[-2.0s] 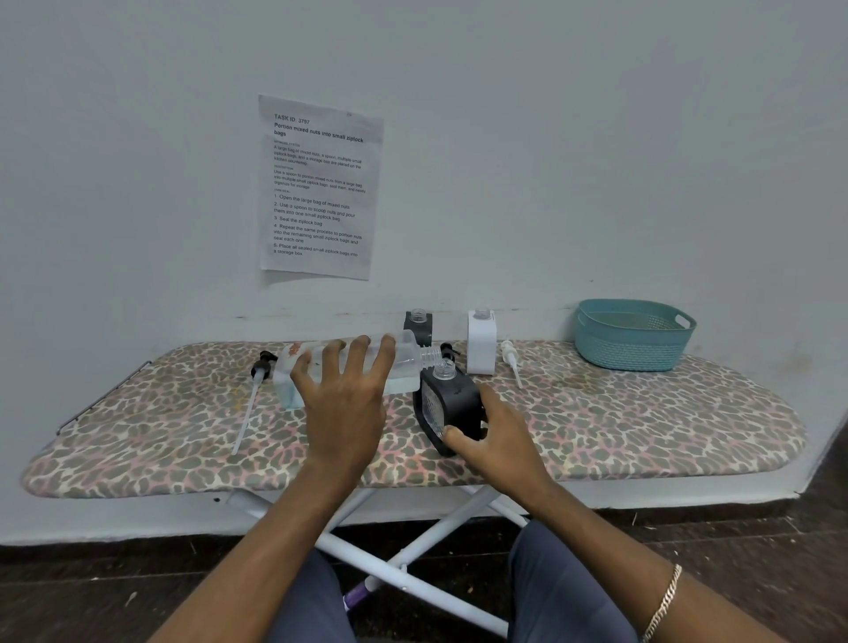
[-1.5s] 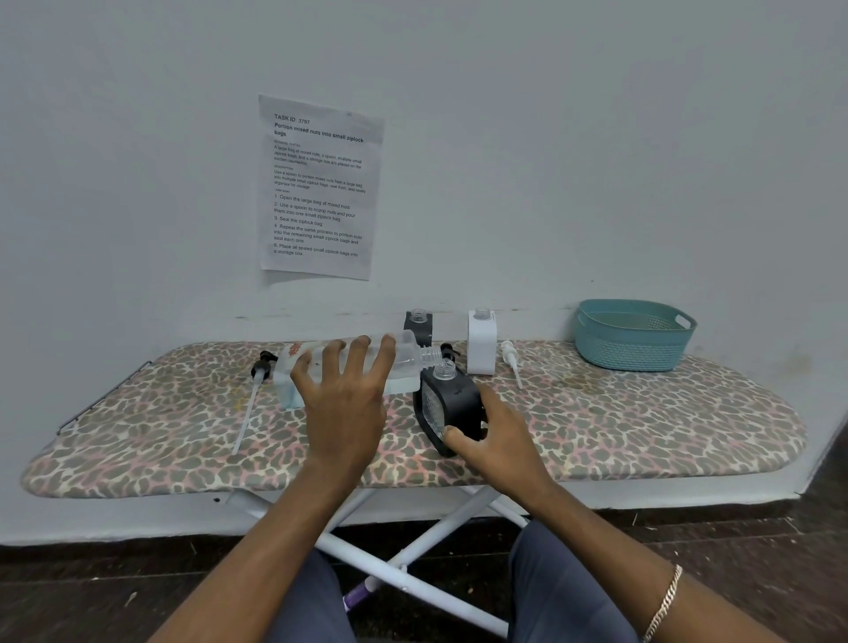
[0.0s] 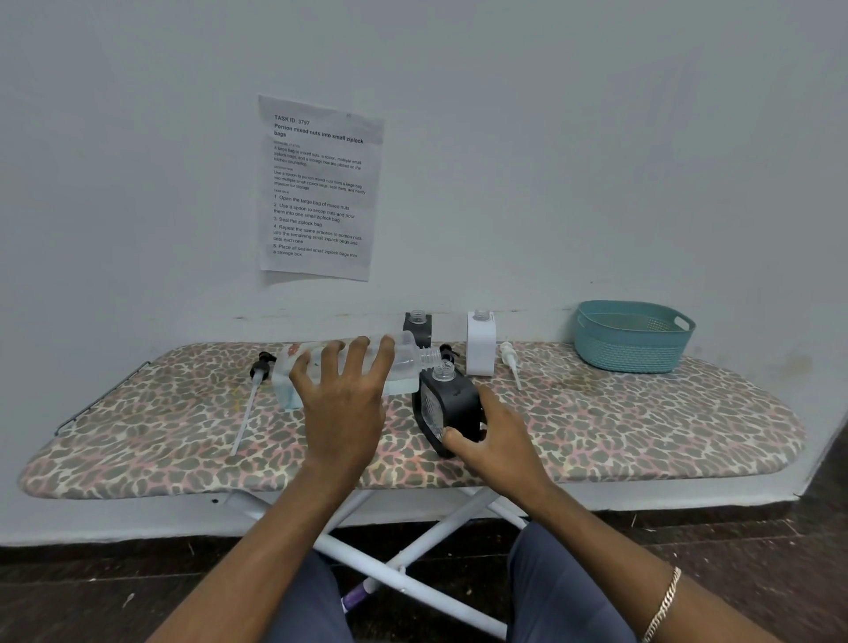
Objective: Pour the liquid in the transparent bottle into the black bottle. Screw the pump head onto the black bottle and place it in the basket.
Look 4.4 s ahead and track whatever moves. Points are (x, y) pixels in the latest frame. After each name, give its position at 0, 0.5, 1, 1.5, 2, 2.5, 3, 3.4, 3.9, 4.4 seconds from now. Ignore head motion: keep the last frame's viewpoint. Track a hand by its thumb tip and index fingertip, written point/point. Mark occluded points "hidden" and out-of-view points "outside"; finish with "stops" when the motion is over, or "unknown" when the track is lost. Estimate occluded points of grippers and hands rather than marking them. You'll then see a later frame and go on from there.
transparent plastic bottle: (352, 369) (352, 368) (352, 368) (343, 361) (305, 368) stops
black square dispenser bottle: (447, 411) (447, 411) (447, 411) (446, 410) (446, 409) (447, 408) (446, 409) (444, 407) (429, 404) (417, 402)
left hand: (350, 394)/(374, 342) (352, 396)/(375, 342) (356, 400)/(375, 342) (358, 379)/(342, 330) (327, 358)/(289, 343) (331, 362)/(293, 348) (338, 348)/(255, 314) (419, 373)/(390, 348) (466, 418)/(420, 375) (424, 415)/(401, 374)
right hand: (446, 430)/(454, 398) (446, 430)/(453, 398) (446, 430)/(453, 398) (446, 429)/(453, 397) (447, 430)/(454, 398) (442, 428)/(455, 391) (439, 428)/(454, 387) (427, 429)/(446, 391) (437, 445)/(446, 421) (459, 373)/(458, 354)

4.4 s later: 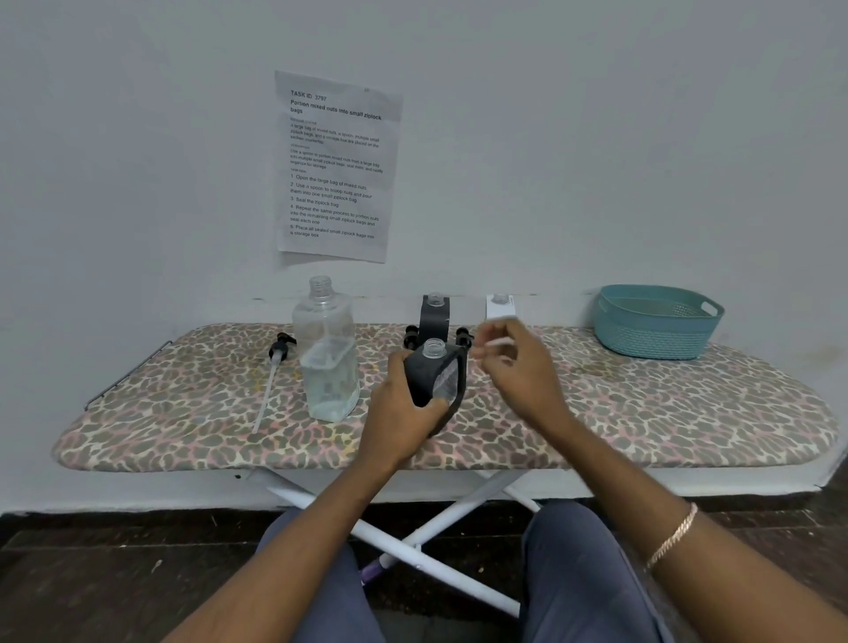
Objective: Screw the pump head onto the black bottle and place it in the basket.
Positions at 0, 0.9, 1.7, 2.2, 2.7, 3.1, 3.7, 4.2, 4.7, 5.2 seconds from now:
black pump head: (411, 339) (410, 340) (397, 336) (386, 259) (434, 247) (435, 300) (434, 339) stops
right hand: (479, 356)/(478, 337) (392, 334)/(412, 320) (382, 333)/(394, 325) (387, 262)/(392, 251) (437, 254)/(437, 241) (435, 308)/(433, 294) (432, 351)/(433, 333) (444, 351)/(429, 328) (419, 355)/(420, 329) (414, 353)/(435, 340)

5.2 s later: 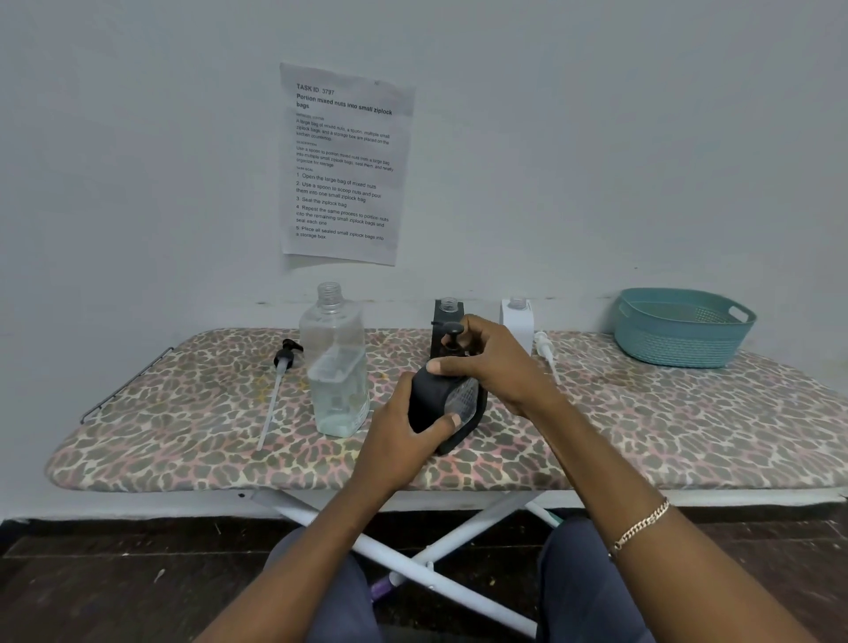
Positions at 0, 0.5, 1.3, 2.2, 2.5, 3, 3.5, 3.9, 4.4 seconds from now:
black square dispenser bottle: (447, 404) (447, 403) (447, 406) (447, 406) (464, 400) (563, 338) (700, 240) (714, 269) (706, 310)
black pump head: (449, 347) (452, 349) (453, 347) (452, 347) (465, 344) (568, 282) (722, 189) (735, 231) (718, 281)
left hand: (456, 412)/(439, 378) (456, 411)/(440, 379) (457, 412)/(436, 387) (457, 413)/(438, 387) (465, 405)/(451, 373) (549, 338)/(547, 304) (682, 232)/(674, 213) (700, 254)/(669, 254) (674, 310)/(685, 289)
right hand: (430, 366)/(451, 350) (454, 362)/(439, 344) (445, 366)/(440, 348) (443, 362)/(440, 342) (464, 366)/(455, 335) (589, 311)/(590, 305) (724, 212)/(737, 210) (728, 249)/(753, 253) (710, 294)/(748, 297)

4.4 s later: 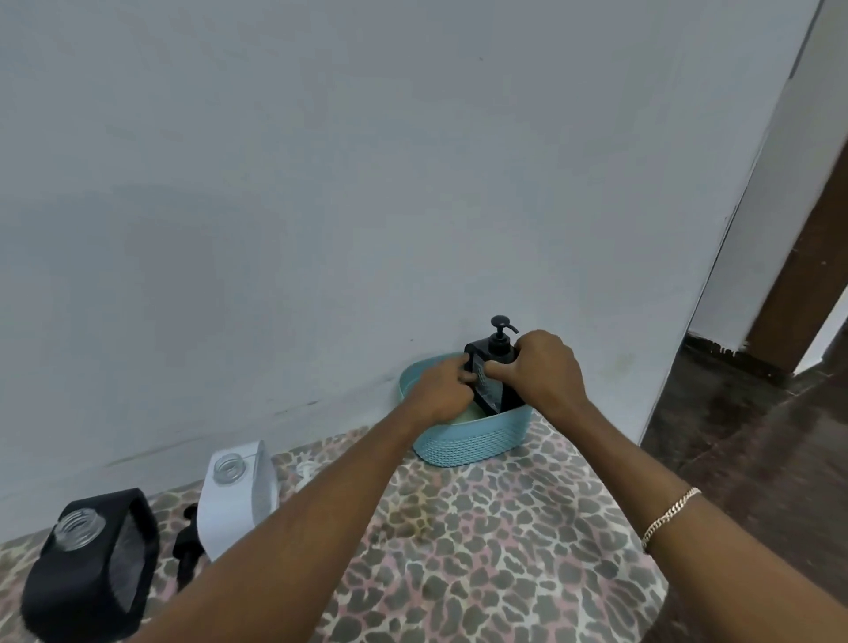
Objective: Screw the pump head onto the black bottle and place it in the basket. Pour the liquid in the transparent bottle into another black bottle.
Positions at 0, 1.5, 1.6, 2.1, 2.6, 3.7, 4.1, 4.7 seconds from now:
black square dispenser bottle: (494, 378) (495, 397) stops
black pump head: (501, 337) (503, 356) stops
black square dispenser bottle: (90, 570) (90, 570) (90, 570) (90, 570) (90, 570) (78, 617) outside outside
left hand: (460, 394)/(469, 357) (436, 419)/(423, 371) (406, 440)/(393, 389) (187, 604)/(165, 511) outside outside outside outside
right hand: (492, 371)/(527, 374) (477, 386)/(515, 343) (457, 402)/(500, 353) (250, 544)/(311, 455) outside/(51, 567) outside/(81, 620) outside outside

